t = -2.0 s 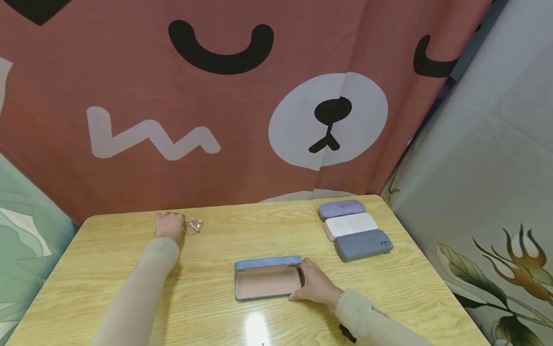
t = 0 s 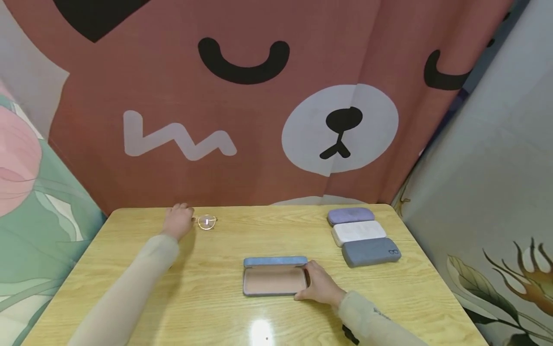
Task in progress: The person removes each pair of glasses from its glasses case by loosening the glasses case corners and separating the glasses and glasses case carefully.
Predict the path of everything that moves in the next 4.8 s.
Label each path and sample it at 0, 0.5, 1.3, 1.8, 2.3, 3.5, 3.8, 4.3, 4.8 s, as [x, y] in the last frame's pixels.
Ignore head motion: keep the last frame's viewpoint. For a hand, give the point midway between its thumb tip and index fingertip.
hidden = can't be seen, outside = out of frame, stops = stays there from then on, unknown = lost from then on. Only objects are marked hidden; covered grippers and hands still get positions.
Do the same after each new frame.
left hand: [195, 217] [193, 227] [204, 246] [208, 256] [223, 265] [251, 282] stops
right hand: [298, 284] [299, 285] [298, 283] [298, 283] [298, 284] [298, 284] [298, 284] [302, 269] [297, 258]

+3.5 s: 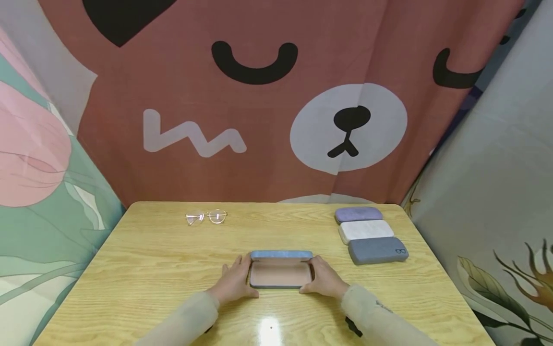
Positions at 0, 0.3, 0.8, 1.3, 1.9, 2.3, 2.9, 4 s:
left hand: [258, 274] [258, 272] [259, 273] [260, 273] [259, 262] [257, 256] [257, 270] [258, 274]
right hand: [303, 279] [304, 279] [307, 264] [303, 253] [301, 254] [303, 254] [304, 257] [301, 258]

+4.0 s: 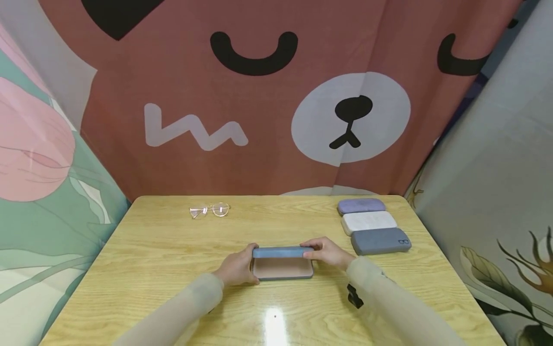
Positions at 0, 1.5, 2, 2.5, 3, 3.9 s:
light blue glasses case: [283, 263] [283, 264] [284, 264] [283, 263] [283, 248] [285, 221]
left hand: [261, 266] [261, 268] [262, 268] [262, 268] [263, 252] [266, 225]
right hand: [304, 250] [303, 265] [305, 264] [304, 263] [303, 249] [304, 221]

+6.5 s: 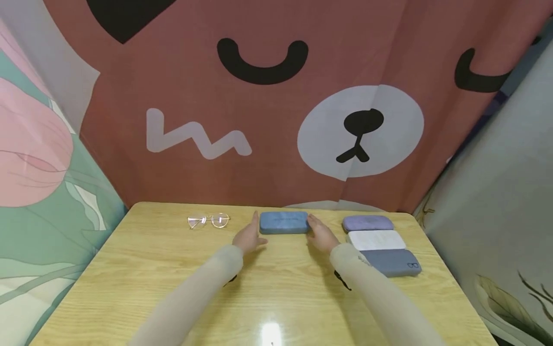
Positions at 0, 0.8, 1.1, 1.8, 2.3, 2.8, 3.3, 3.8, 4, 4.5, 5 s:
left hand: [264, 227] [254, 242] [255, 247] [265, 261] [276, 268] [282, 271] [293, 277] [309, 281] [316, 281] [334, 283] [346, 277]
right hand: [311, 228] [322, 237] [330, 239] [338, 250] [351, 257] [361, 261] [376, 266] [390, 268] [392, 268] [399, 268] [409, 263]

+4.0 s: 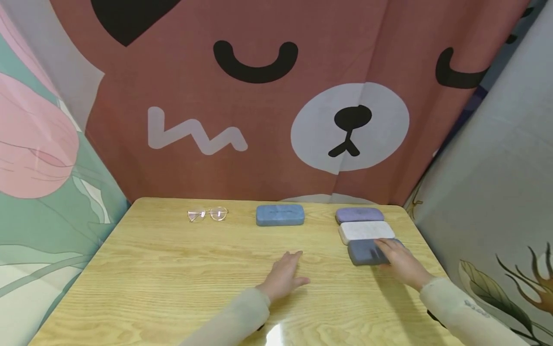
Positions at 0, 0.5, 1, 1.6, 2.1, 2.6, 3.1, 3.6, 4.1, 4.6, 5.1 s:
dark gray glasses case with glasses logo: [376, 252] [376, 252] [376, 252] [377, 250] [375, 249] [376, 249] [376, 249] [380, 256] [369, 259] [349, 260] [332, 260]
left hand: [308, 268] [326, 270] [337, 264] [350, 261] [358, 258] [357, 259] [358, 263] [359, 263] [348, 263] [328, 261] [313, 259]
right hand: [380, 255] [387, 255] [397, 251] [398, 250] [395, 250] [396, 250] [396, 252] [397, 257] [388, 262] [370, 263] [354, 261]

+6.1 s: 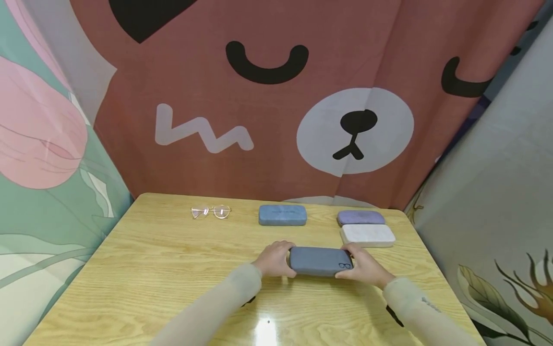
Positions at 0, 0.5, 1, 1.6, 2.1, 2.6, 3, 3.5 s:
dark gray glasses case with glasses logo: [321, 261] [313, 261] [304, 261] [293, 258] [288, 257] [286, 256] stops
left hand: [299, 261] [292, 262] [282, 262] [272, 260] [267, 259] stops
right hand: [339, 265] [332, 264] [322, 262] [311, 259] [307, 256] [304, 255] stops

